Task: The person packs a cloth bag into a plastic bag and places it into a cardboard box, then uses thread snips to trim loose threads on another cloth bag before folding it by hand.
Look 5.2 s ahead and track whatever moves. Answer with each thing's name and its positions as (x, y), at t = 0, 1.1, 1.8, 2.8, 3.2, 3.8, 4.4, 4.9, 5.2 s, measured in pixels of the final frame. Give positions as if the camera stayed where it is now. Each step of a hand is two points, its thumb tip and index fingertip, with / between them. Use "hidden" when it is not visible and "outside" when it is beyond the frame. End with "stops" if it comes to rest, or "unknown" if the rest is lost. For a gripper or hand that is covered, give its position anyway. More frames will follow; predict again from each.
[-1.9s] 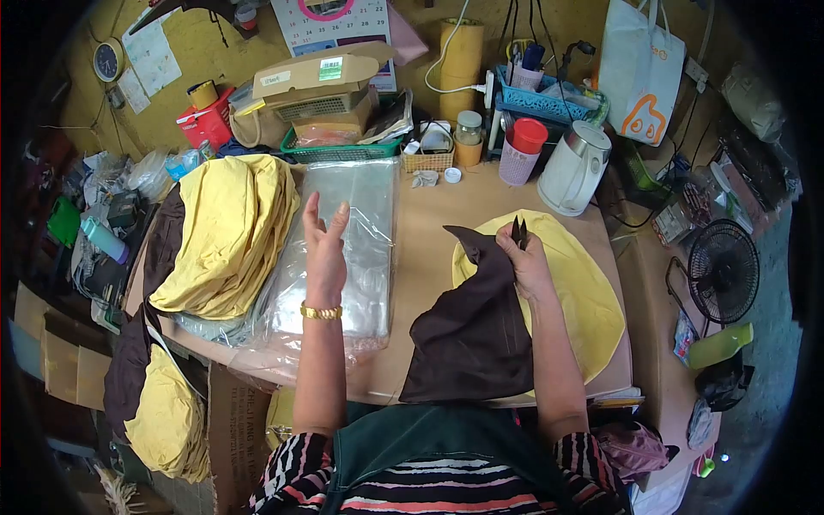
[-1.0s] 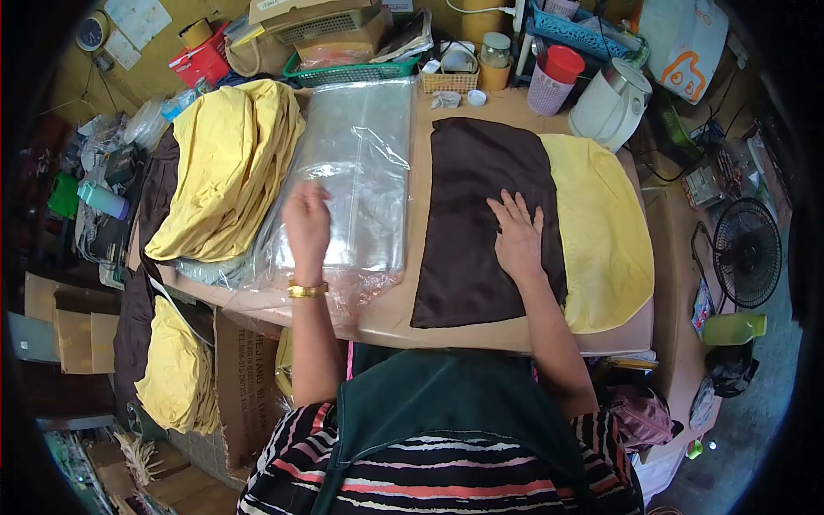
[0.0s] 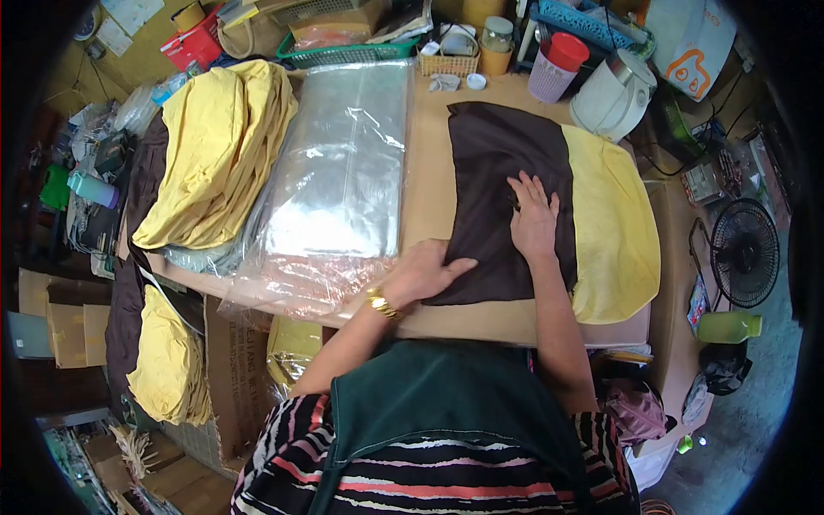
yellow cloth bag with dark brown lining: (556, 212) (513, 220) (511, 220) (536, 216) (526, 214) stops
black thread snips: hidden (420, 262) (412, 271) (496, 260) (453, 266) (454, 253) (479, 237) (436, 258) (426, 264)
left hand: (466, 259)/(446, 248) (400, 269)/(402, 288) (399, 265)/(404, 284) (422, 267)/(419, 277) (412, 258)/(426, 270) (410, 258)/(421, 269) (416, 259)/(426, 258) (404, 254)/(414, 262) (407, 256)/(415, 266)

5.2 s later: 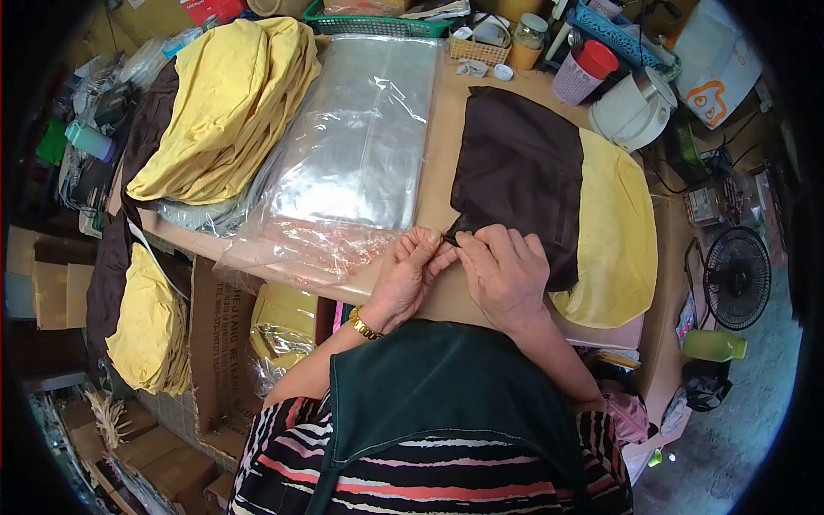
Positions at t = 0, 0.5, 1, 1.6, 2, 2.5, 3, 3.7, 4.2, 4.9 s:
yellow cloth bag with dark brown lining: (558, 203) (559, 204) (561, 215) (533, 229) (515, 193) (509, 189) (505, 191) (523, 206) (456, 139) (414, 157)
black thread snips: (453, 239) (453, 240) (471, 265) (625, 291) (583, 247) (579, 247) (585, 264) (621, 252) hidden hidden
left hand: (430, 231)/(437, 241) (430, 234)/(437, 242) (351, 202)/(346, 185) (434, 298)/(408, 313) (530, 271)/(529, 261) (497, 229)/(500, 225) (400, 209)/(396, 170) (505, 235)/(517, 191) (228, 197)/(231, 136) (460, 315)/(467, 293)
right hand: (471, 252)/(469, 237) (471, 252)/(470, 240) (462, 273)/(475, 252) (616, 283)/(625, 283) (576, 241)/(581, 241) (570, 244)/(576, 243) (576, 252)/(583, 252) (608, 242)/(616, 243) (536, 25)/(537, 16) (565, 138)/(562, 135)

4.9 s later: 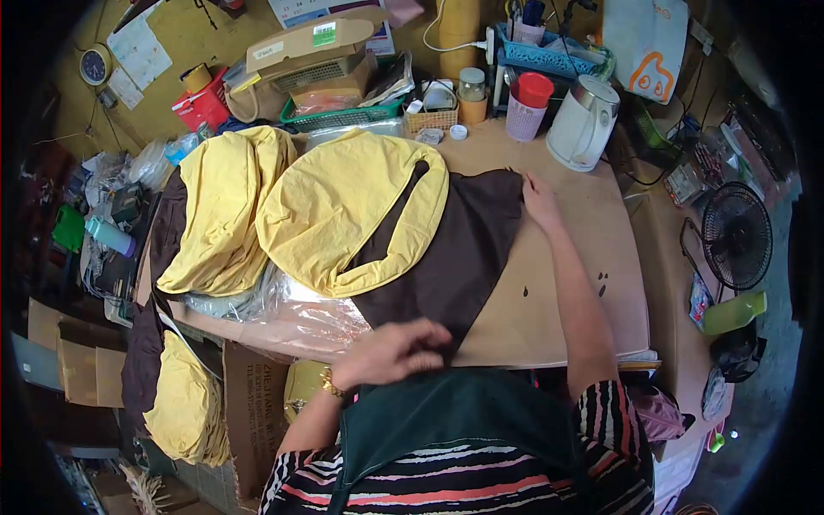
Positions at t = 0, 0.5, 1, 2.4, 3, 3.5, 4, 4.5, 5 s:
yellow cloth bag with dark brown lining: (393, 232) (415, 246) (373, 225) (422, 249) (437, 222) (446, 188) (425, 162) (404, 256) (403, 253)
black thread snips: hidden (516, 185) (516, 185) (516, 185) (516, 185) (516, 185) (516, 185) (516, 185) (538, 220)
left hand: (438, 357)/(443, 338) (475, 295)/(479, 279) (342, 233)/(345, 223) (419, 286)/(419, 270) (455, 275)/(458, 271) (433, 268)/(441, 261) (440, 269)/(433, 243) (398, 301)/(390, 298) (466, 299)/(467, 293)
right hand: (518, 178)/(518, 175) (480, 244)/(475, 232) (547, 284)/(541, 226) (479, 325)/(478, 307) (444, 259)/(439, 229) (420, 202)/(419, 171) (437, 175)/(436, 145) (526, 180)/(525, 176) (533, 213)/(525, 211)

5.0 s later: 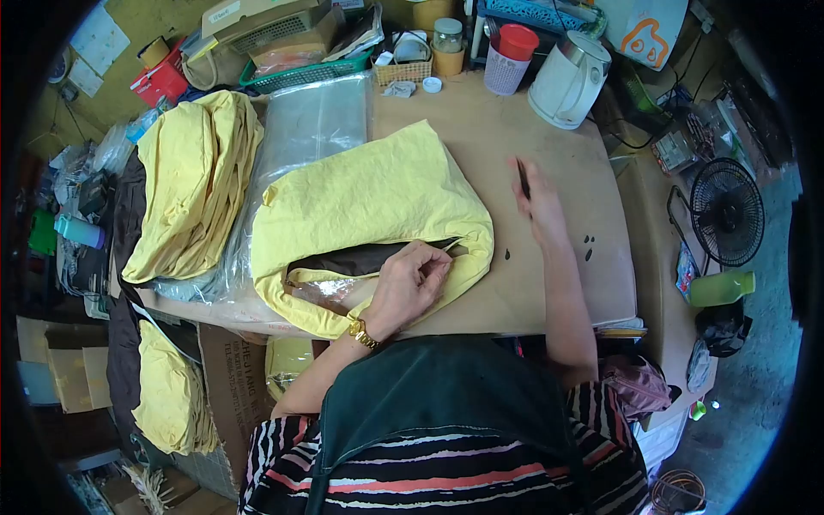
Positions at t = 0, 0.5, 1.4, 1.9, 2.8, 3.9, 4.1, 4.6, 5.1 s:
yellow cloth bag with dark brown lining: (371, 216) (364, 221) (361, 224) (365, 231) (366, 227) (366, 226) (365, 227) (379, 225) (410, 226)
black thread snips: (523, 179) (498, 235) (489, 237) (489, 234) (494, 245) (458, 258) (453, 258) hidden hidden
left hand: (444, 266)/(444, 259) (441, 250)/(445, 239) (444, 260)/(441, 255) (412, 244)/(423, 252) (446, 248)/(448, 250) (441, 246)/(436, 253) (443, 248)/(438, 255) (245, 270)/(267, 281) (262, 293)/(251, 288)
right hand: (516, 171)/(507, 169) (471, 240)/(473, 233) (467, 233)/(463, 239) (465, 232)/(460, 235) (465, 237)/(473, 239) (466, 267)/(475, 258) (467, 265)/(472, 259) (501, 238)/(516, 223) (527, 209)/(532, 203)

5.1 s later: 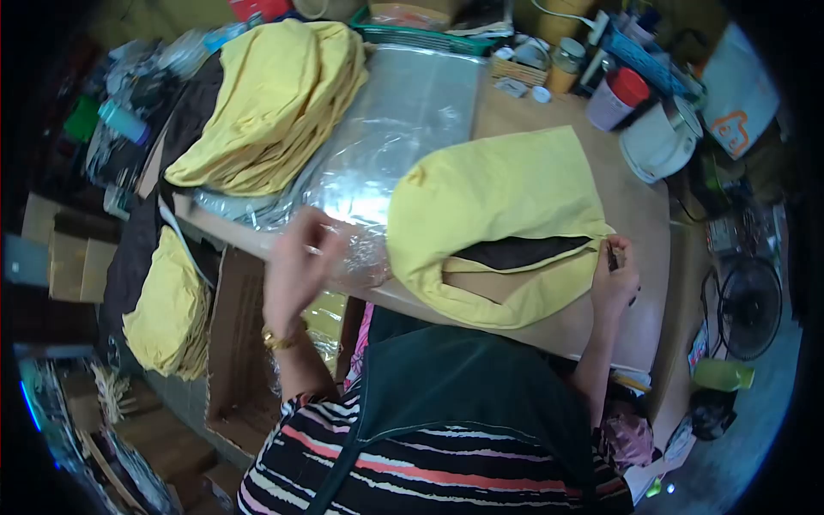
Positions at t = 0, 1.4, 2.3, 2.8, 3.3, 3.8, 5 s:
yellow cloth bag with dark brown lining: (500, 219) (529, 213) (517, 208) (520, 210) (555, 212) (574, 219) (502, 205)
black thread snips: hidden (520, 259) (509, 286) (499, 301) (503, 253) (507, 283) (567, 121)
left hand: (342, 236)/(328, 227) (449, 266)/(458, 265) (468, 258)/(475, 227) (530, 214)/(536, 200) (466, 249)/(458, 241) (498, 267)/(485, 272) (445, 132)/(434, 121)
right hand: (608, 241)/(615, 239) (493, 252)/(503, 245) (523, 284)/(519, 254) (512, 295)/(500, 263) (514, 266)/(517, 257) (505, 283)/(516, 263) (600, 143)/(593, 139)

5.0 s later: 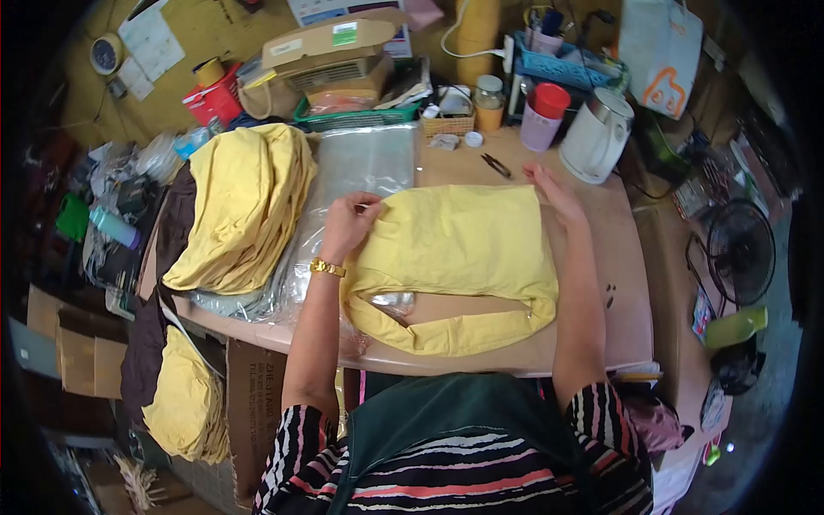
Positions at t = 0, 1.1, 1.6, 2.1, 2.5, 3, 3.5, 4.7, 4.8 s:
yellow cloth bag with dark brown lining: (451, 257) (451, 243) (458, 232) (457, 238) (454, 242) (466, 241) (461, 239) (448, 254) (448, 249)
left hand: (383, 209)/(375, 199) (400, 295)/(389, 298) (484, 310)/(479, 295) (489, 314)/(476, 297) (515, 299)/(504, 294) (505, 308)/(484, 309) (500, 313)/(484, 316) (506, 335)/(480, 308) (496, 328)/(468, 310)
right hand: (530, 169)/(525, 166) (537, 281)/(546, 285) (560, 288)/(553, 290) (537, 296)/(522, 284) (524, 302)/(520, 301) (545, 285)/(543, 291) (532, 270)/(532, 274) (495, 282)/(512, 284) (496, 268)/(520, 273)

